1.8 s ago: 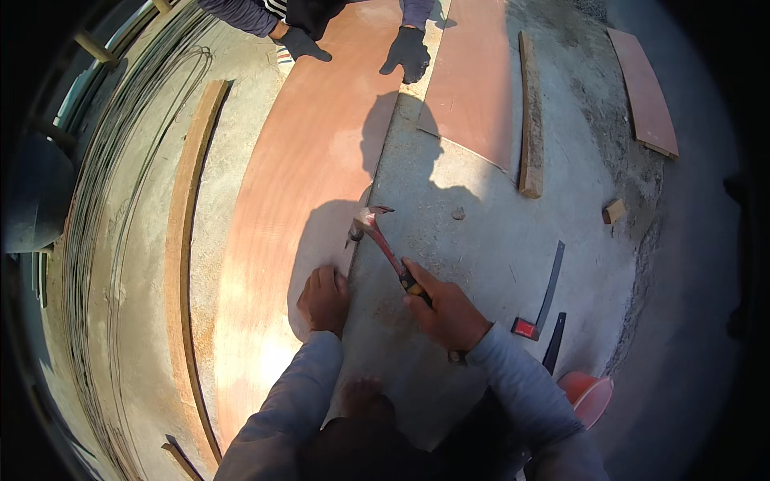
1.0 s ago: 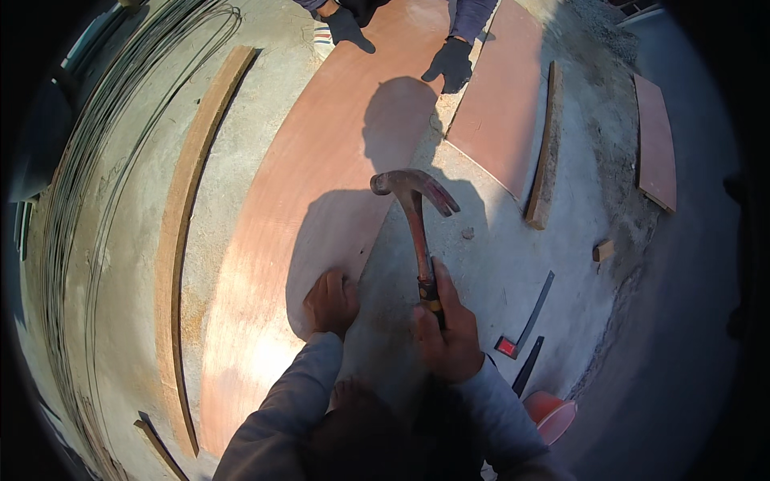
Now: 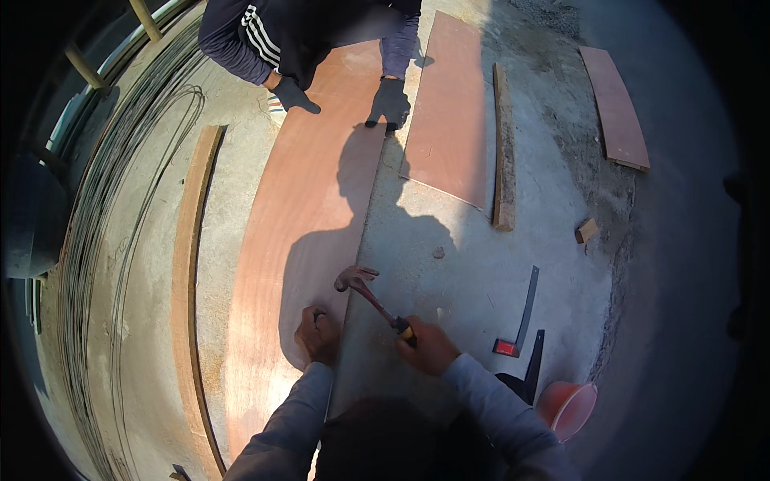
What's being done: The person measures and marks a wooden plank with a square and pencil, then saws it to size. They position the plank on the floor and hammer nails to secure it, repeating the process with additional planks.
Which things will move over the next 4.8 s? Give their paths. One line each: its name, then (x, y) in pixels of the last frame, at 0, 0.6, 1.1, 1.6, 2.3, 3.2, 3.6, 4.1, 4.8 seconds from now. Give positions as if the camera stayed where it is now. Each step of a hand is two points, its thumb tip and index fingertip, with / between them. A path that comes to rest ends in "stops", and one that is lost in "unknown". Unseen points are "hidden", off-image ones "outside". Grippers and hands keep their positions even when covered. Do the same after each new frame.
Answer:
claw hammer with red shaft and black-yellow grip: (378, 307) (574, 196) (474, 234) (438, 232) (411, 228) (406, 180) (408, 169) (398, 194) (399, 191)
small steel nail: hidden hidden (476, 268) (361, 196) hidden (361, 181) (364, 190) stops
left hand: (320, 317)/(321, 312) (510, 180)/(527, 177) (448, 263)/(447, 260) (351, 198)/(350, 194) (344, 202)/(342, 201) (352, 198)/(348, 196) (356, 198)/(353, 196) (357, 199)/(354, 196) (338, 206)/(335, 200)
right hand: (400, 341)/(401, 321) (540, 278)/(555, 250) (460, 284)/(468, 274) (437, 271)/(441, 269) (397, 241)/(397, 249) (424, 216)/(423, 192) (425, 207)/(423, 176) (419, 224)/(417, 200) (418, 224)/(415, 196)

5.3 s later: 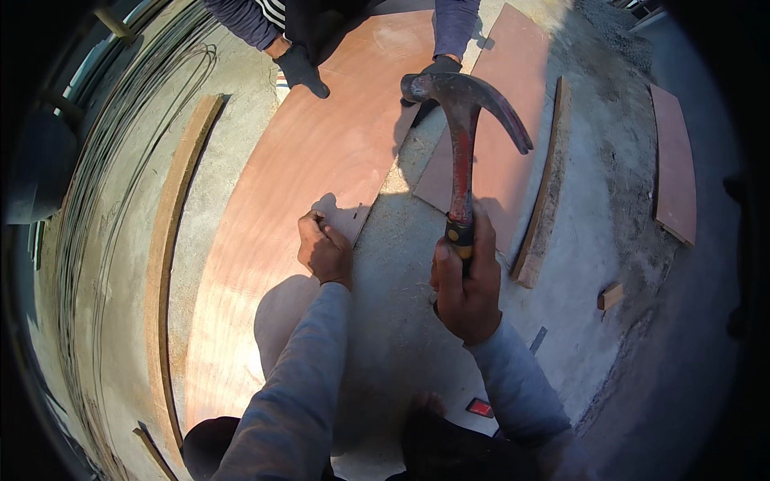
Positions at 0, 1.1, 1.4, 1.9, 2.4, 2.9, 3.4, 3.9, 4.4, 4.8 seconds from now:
claw hammer with red shaft and black-yellow grip: (461, 186) (405, 238) (415, 243) (457, 275) (454, 254) (466, 220) (489, 208) (473, 201) (457, 166) (477, 184)
small steel nail: hidden hidden hidden hidden hidden hidden hidden (471, 182) (483, 166) (432, 85)
left hand: (320, 224)/(318, 213) (313, 229)/(307, 215) (315, 231)/(308, 214) (410, 306)/(404, 286) (409, 275)/(406, 258) (411, 235)/(417, 226) (454, 234)/(449, 237) (418, 229)/(417, 226) (426, 205)/(426, 198) (390, 111)/(389, 109)
right hand: (439, 255)/(460, 211) (408, 279)/(414, 240) (410, 280)/(421, 241) (424, 324)/(441, 318) (426, 296)/(434, 285) (437, 247)/(443, 242) (464, 234)/(470, 229) (453, 228)/(460, 226) (449, 201)/(460, 194) (470, 219)/(474, 216)

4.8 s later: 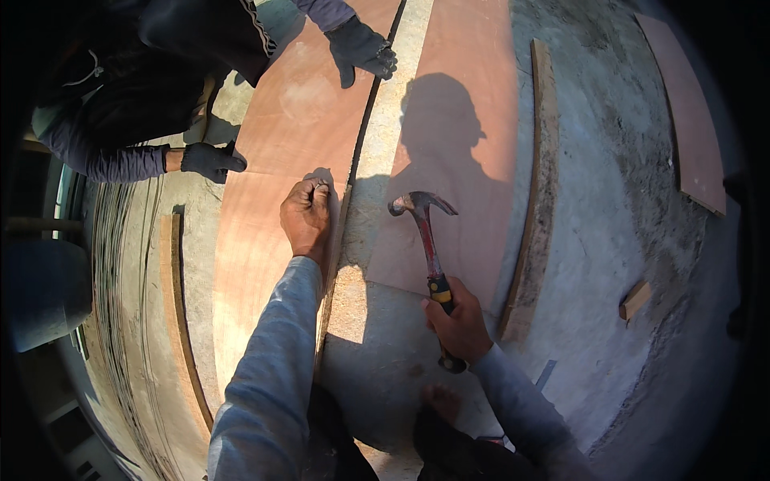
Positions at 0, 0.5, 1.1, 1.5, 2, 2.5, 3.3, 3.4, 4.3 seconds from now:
claw hammer with red shaft and black-yellow grip: (431, 255) (384, 205) (378, 178) (387, 138) (374, 181) (395, 131) (372, 196) (380, 179) (341, 179)
left hand: (321, 187)/(321, 183) (331, 190)/(330, 186) (332, 192)/(332, 187) (335, 192)/(334, 187) (337, 193)/(336, 186) (335, 204)/(331, 198) (326, 217)/(321, 210) (327, 217)/(322, 211) (342, 213)/(338, 192)
right hand: (424, 303)/(431, 294) (402, 253)/(404, 218) (392, 223)/(389, 175) (399, 199)/(401, 150) (393, 223)/(388, 176) (403, 190)/(407, 147) (403, 236)/(394, 199) (402, 224)/(398, 179) (409, 199)/(378, 170)

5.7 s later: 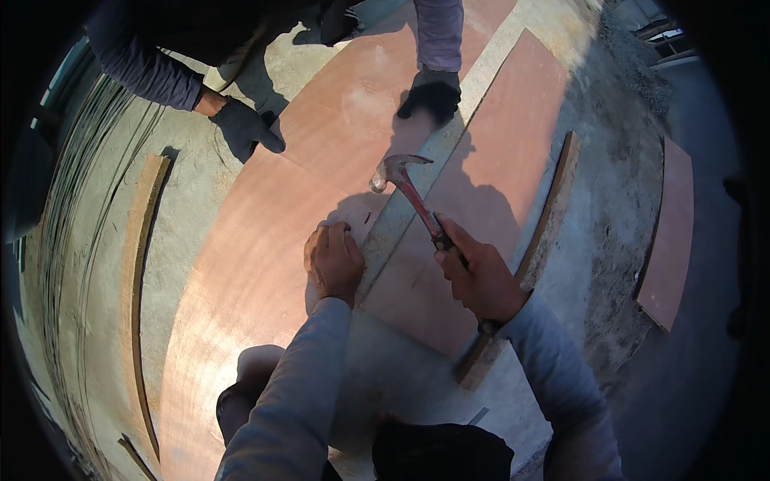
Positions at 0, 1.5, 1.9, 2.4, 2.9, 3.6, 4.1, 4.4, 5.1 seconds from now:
claw hammer with red shaft and black-yellow grip: (421, 210) (434, 253) (438, 341) (434, 349) (429, 358) stops
left hand: (344, 234)/(345, 227) (331, 240)/(333, 243) (325, 224)/(329, 223) (347, 341)/(352, 332) (324, 380)/(320, 377) (319, 344)/(315, 337) (315, 354)/(310, 340) (303, 354)/(301, 339) (417, 365)/(425, 354)
right hand: (440, 257)/(444, 214) (429, 290)/(438, 248) (422, 368)/(433, 348) (415, 386)/(434, 363) (422, 461)/(428, 457) outside outside outside outside

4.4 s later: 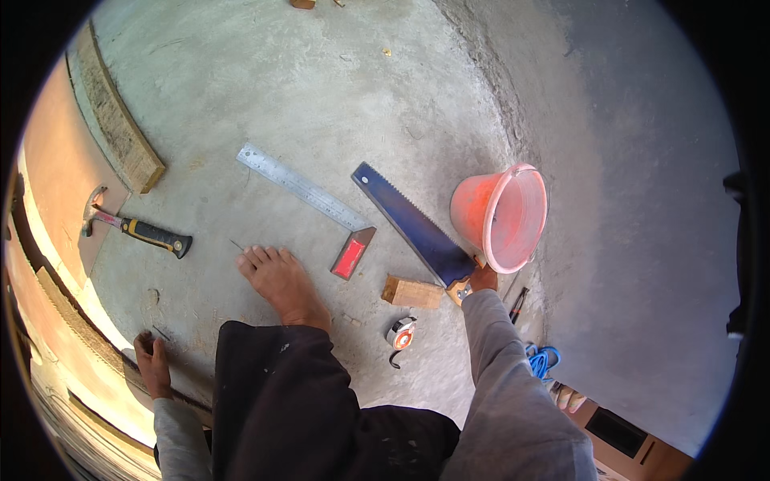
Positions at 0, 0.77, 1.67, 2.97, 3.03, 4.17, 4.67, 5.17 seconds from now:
steel try square with red handle: (315, 198) (315, 198) (305, 152) hidden hidden hidden hidden hidden
orange carpenter's pencil: (478, 261) (489, 293) hidden (32, 224) (32, 226) hidden hidden hidden
long plywood plank with wooden batten: (60, 343) (60, 343) (60, 343) (60, 343) (60, 343) (62, 355) stops
left hand: (155, 339)/(149, 333) (103, 259)/(99, 246) (54, 339)/(49, 332) (127, 347)/(109, 356) (128, 343)/(120, 345) (103, 402)/(110, 388) stops
right hand: (472, 266)/(475, 260) (486, 291)/(489, 283) (386, 160)/(391, 151) (33, 243)/(36, 242) (32, 243)/(35, 244) unknown

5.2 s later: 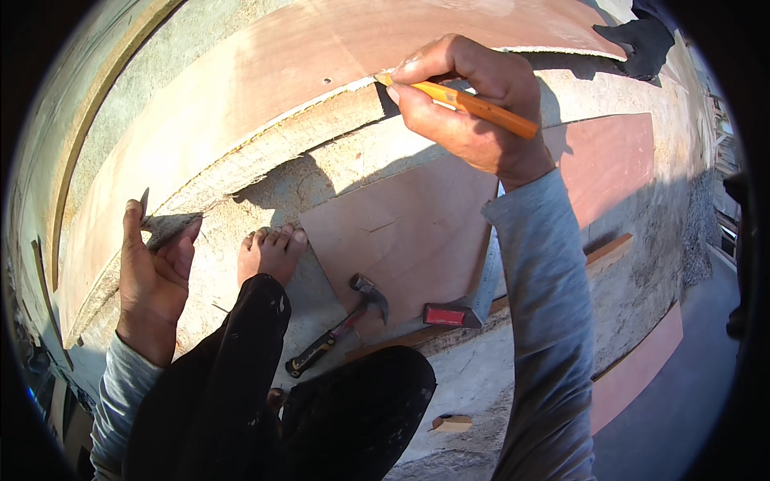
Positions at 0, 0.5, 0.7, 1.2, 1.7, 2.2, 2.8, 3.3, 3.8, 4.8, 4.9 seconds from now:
steel try square with red handle: (484, 289) (484, 289) (484, 289) (484, 289) (487, 248) (320, 100) (344, 109) (353, 107) (346, 102) stops
orange carpenter's pencil: (461, 102) (469, 93) (465, 89) (465, 126) (479, 290) (325, 204) (355, 216) (368, 226) (369, 219) (404, 188) (401, 190)
long plywood plank with wooden batten: (229, 106) (226, 110) (229, 111) (228, 124) (289, 106) stops
left hand: (137, 199)/(161, 201) (139, 200)/(163, 199) (141, 202)/(164, 198) (157, 211)/(177, 202) (232, 226)/(246, 243) (324, 74)/(328, 88) (305, 29)/(271, 33) (317, 84)/(303, 28) (321, 94)/(302, 36) (339, 97)/(311, 37) (339, 97)/(311, 37)
right hand: (402, 90)/(405, 77) (404, 90)/(408, 81) (404, 84)/(408, 75) (420, 129)/(427, 126) (465, 292)/(485, 288) (322, 218)/(361, 177) (326, 195)/(335, 185) (338, 205)/(345, 191) (334, 198)/(342, 182) (388, 183)/(401, 172) (388, 186)/(399, 173)

